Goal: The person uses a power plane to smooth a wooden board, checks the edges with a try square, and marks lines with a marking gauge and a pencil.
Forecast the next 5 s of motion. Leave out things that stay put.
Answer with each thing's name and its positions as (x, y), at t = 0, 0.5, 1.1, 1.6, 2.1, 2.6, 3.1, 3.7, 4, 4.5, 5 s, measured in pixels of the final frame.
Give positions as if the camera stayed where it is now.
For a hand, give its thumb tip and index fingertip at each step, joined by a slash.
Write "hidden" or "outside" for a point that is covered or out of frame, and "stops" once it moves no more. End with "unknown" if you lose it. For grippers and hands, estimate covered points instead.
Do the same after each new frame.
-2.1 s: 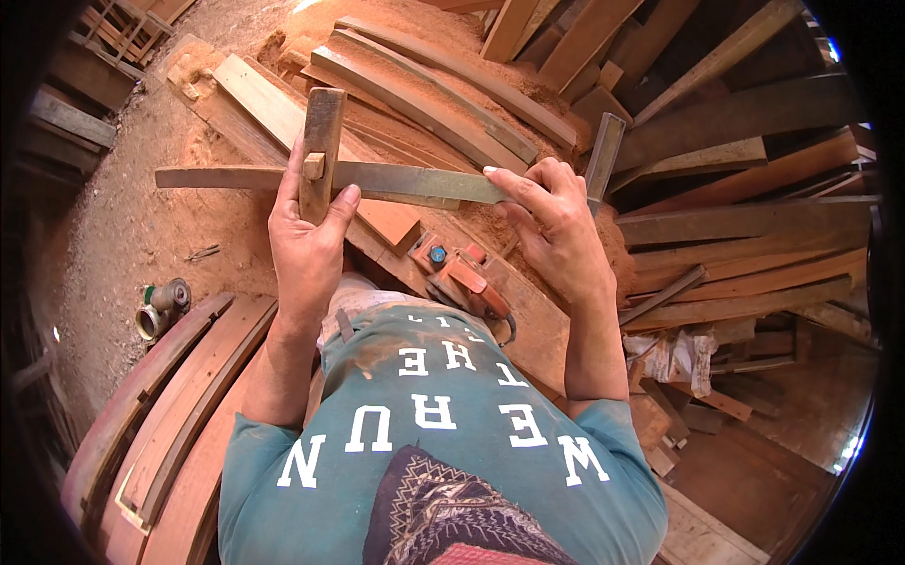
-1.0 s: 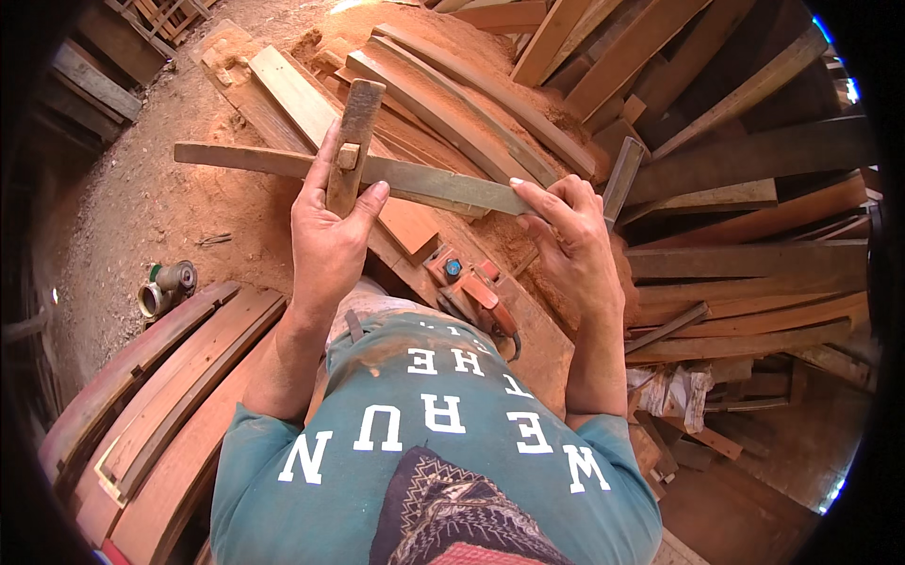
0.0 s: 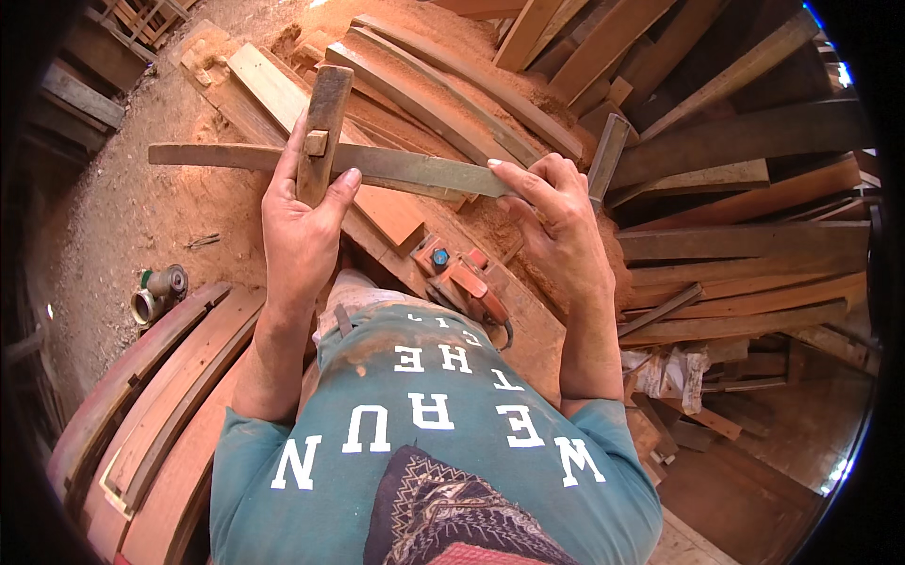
wooden marking gauge: (321, 141) (337, 144) (353, 149) (338, 149) (336, 141) (333, 141) (333, 140) (339, 188) (392, 212) (369, 147) (339, 151)
metal try square: (477, 179) (483, 159) (504, 185) (484, 184) (483, 179) (480, 177) (482, 177) (547, 307) (534, 343) stops
left hand: (351, 172)/(315, 116) (362, 163)/(326, 109) (376, 170)/(347, 126) (371, 173)/(336, 123) (365, 168)/(330, 116) (364, 171)/(326, 116) (362, 166)/(325, 113) (306, 189)/(353, 185) (359, 200)/(395, 216) (302, 229)/(284, 217) (343, 310)/(330, 297)
right hand: (508, 208)/(494, 165) (518, 189)/(512, 153) (532, 218)/(529, 183) (516, 212)/(505, 173) (516, 209)/(502, 169) (514, 207)/(502, 168) (513, 206)/(501, 166) (532, 334)/(538, 335) (517, 272)/(531, 249) (415, 183)/(406, 154) (392, 181)/(365, 157)

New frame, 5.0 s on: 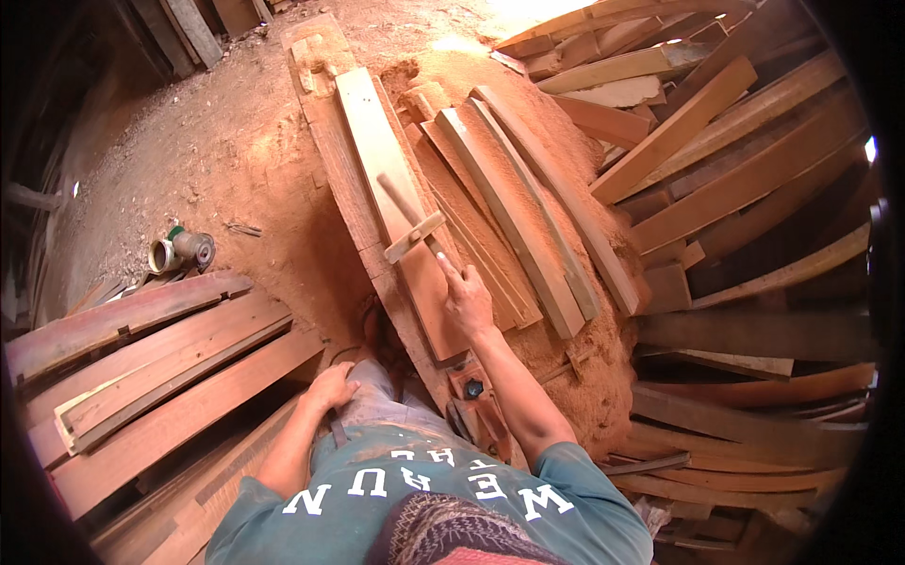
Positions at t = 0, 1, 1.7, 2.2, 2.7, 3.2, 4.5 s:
wooden marking gauge: (416, 236) (482, 307) (485, 283) (473, 276) (462, 244) (462, 248) (418, 147)
left hand: (359, 384)/(350, 362) (467, 284)/(474, 259) (424, 258)/(395, 234) (425, 306)/(401, 245) (429, 310)/(404, 246) unknown
right hand: (456, 289)/(440, 255) (471, 333)/(474, 296) (473, 302)/(483, 285) (464, 295)/(480, 274) (436, 269)/(470, 251) (437, 274)/(469, 256) (389, 170)/(425, 156)

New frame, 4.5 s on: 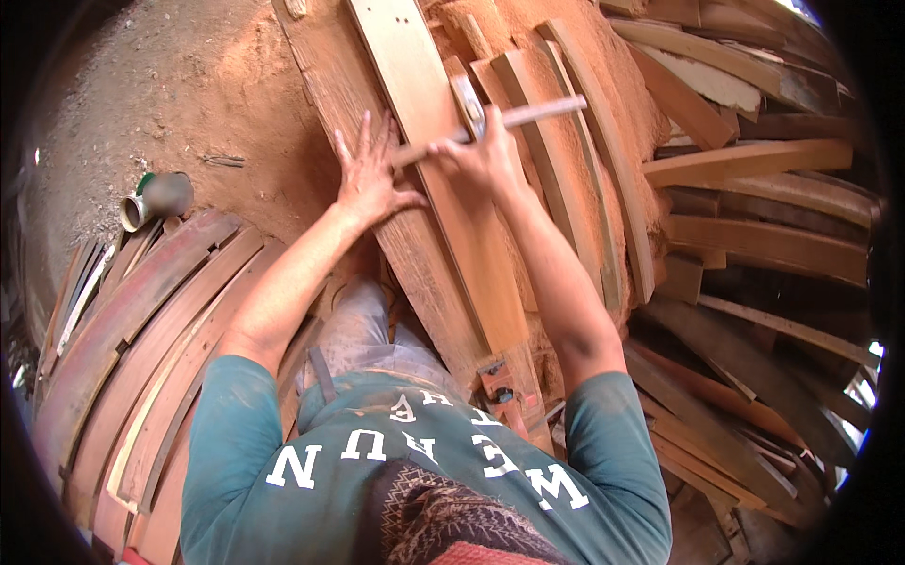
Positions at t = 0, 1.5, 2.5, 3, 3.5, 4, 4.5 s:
wooden marking gauge: (471, 113) outside outside (536, 267) (537, 303) (563, 289) (546, 285)
pale planed wooden board: (441, 162) (441, 162) (441, 162) (441, 162) (410, 142) (410, 164) (422, 206)
left hand: (423, 208)/(396, 125) (411, 129)/(367, 65) unknown
right hand: (429, 147)/(477, 123) (380, 15)/(429, 0) outside (513, 277)/(534, 261) (517, 308)/(529, 296) (544, 284)/(548, 282) (538, 287)/(542, 285)

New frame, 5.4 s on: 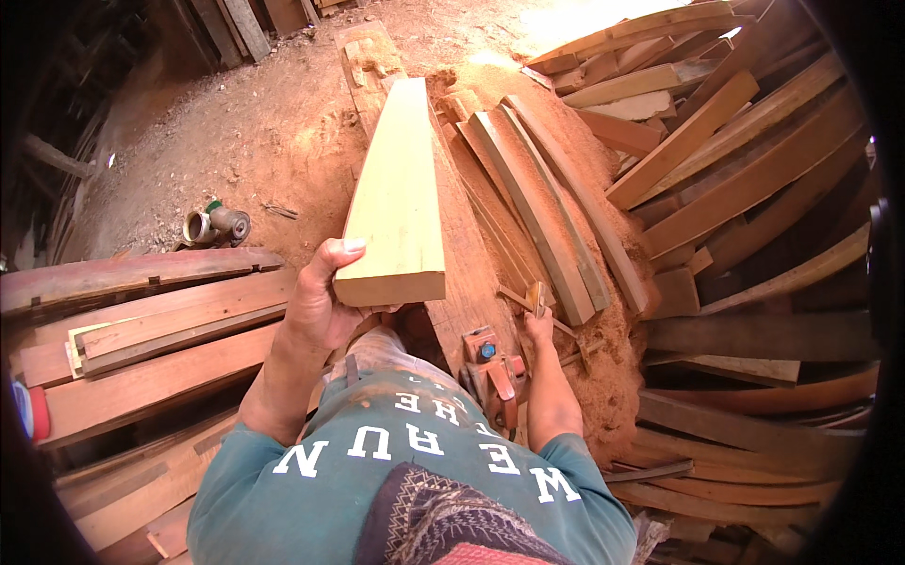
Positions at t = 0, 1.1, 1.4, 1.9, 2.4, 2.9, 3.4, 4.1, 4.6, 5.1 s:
pale planed wooden board: (399, 184) (391, 127) (395, 120) (403, 156) (409, 203) (412, 204) (428, 209) stops
orange power plane with blue knob: (493, 374) (493, 374) (493, 374) (493, 374) (497, 370) (475, 338) (466, 311) (435, 233) (412, 163) (395, 107)
left hand: (344, 242)/(389, 230) (304, 170)/(360, 160) (302, 161)/(358, 151) (326, 190)/(373, 195) (415, 291)/(408, 304) (431, 290)/(429, 275) (451, 297)/(459, 271) (412, 213)/(428, 203) (400, 230)/(386, 200) (405, 228)/(390, 199)
right hand: (525, 313)/(538, 307) (528, 357)/(535, 351) (525, 361)/(529, 356) (514, 374)/(524, 370) (494, 397)/(504, 387) (472, 360)/(478, 351) (466, 336)/(470, 325) (440, 250)/(444, 243) (417, 175)/(422, 172) (399, 112)/(403, 111)

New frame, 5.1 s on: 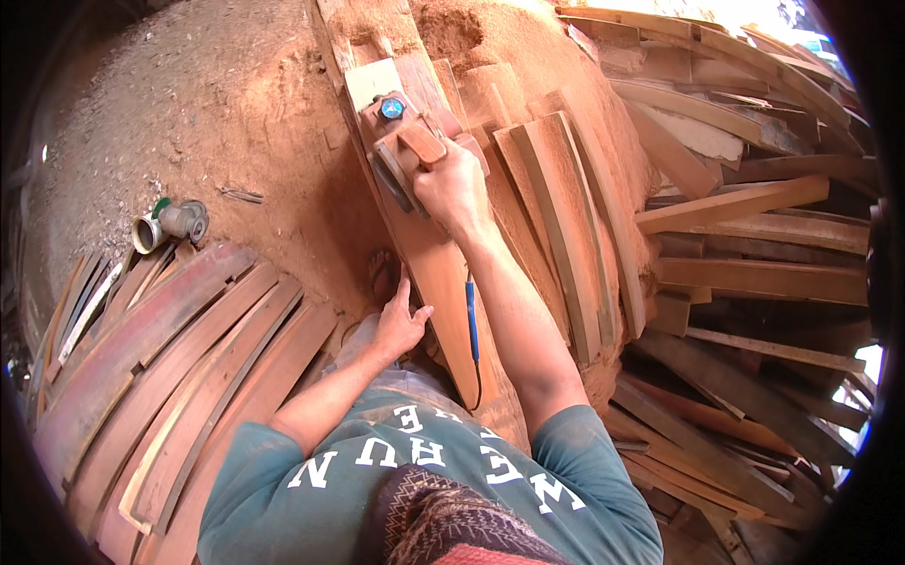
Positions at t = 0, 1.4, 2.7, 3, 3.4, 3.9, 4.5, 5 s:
pale planed wooden board: (431, 243) (431, 243) (431, 243) (431, 243) (431, 243) (431, 243) (460, 296) (468, 282)
orange power plane with blue knob: (413, 147) (490, 423) (405, 184) (387, 119) (371, 62) (570, 376) (568, 431) (556, 430)
left hand: (429, 309)/(402, 262) (415, 393)/(411, 371) (377, 339)/(371, 321) (382, 331)/(376, 314) (395, 346)/(397, 330) (464, 411)/(438, 358) (496, 458)/(479, 430) (510, 546)/(501, 515)
right hand: (423, 165)/(425, 153) (494, 441)/(498, 432) (408, 201)/(415, 191) (384, 129)/(394, 124) (365, 58)/(369, 52) (567, 384)/(573, 371) (565, 435)/(570, 428) (552, 438)/(557, 425)

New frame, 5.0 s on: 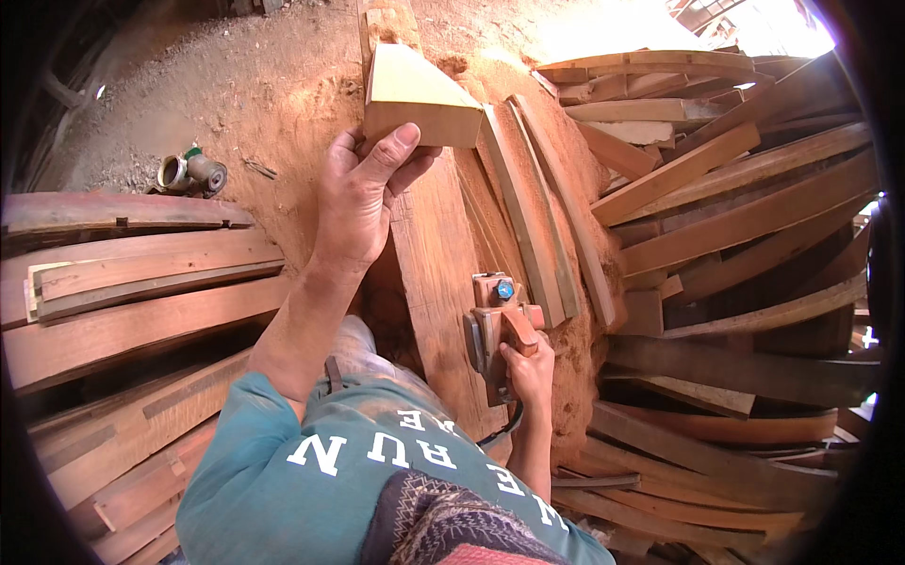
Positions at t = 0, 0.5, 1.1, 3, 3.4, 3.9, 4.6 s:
pale planed wooden board: (416, 88) (418, 91) (409, 184) (402, 166) stops
orange power plane with blue knob: (506, 329) (503, 328) (501, 336) (398, 111) (393, 57) (403, 76) (419, 207)
left hand: (405, 128)/(404, 117) (410, 133)/(407, 125) (404, 304)/(395, 293) (417, 320)/(405, 328) (422, 323)/(418, 335) (402, 317)/(406, 323) (369, 279)/(374, 284)
right hand: (503, 346)/(510, 334) (502, 343)/(510, 330) (494, 354)/(503, 340) (402, 114)/(405, 111) (396, 34)/(400, 41) (402, 52)/(402, 62) (419, 220)/(421, 218)

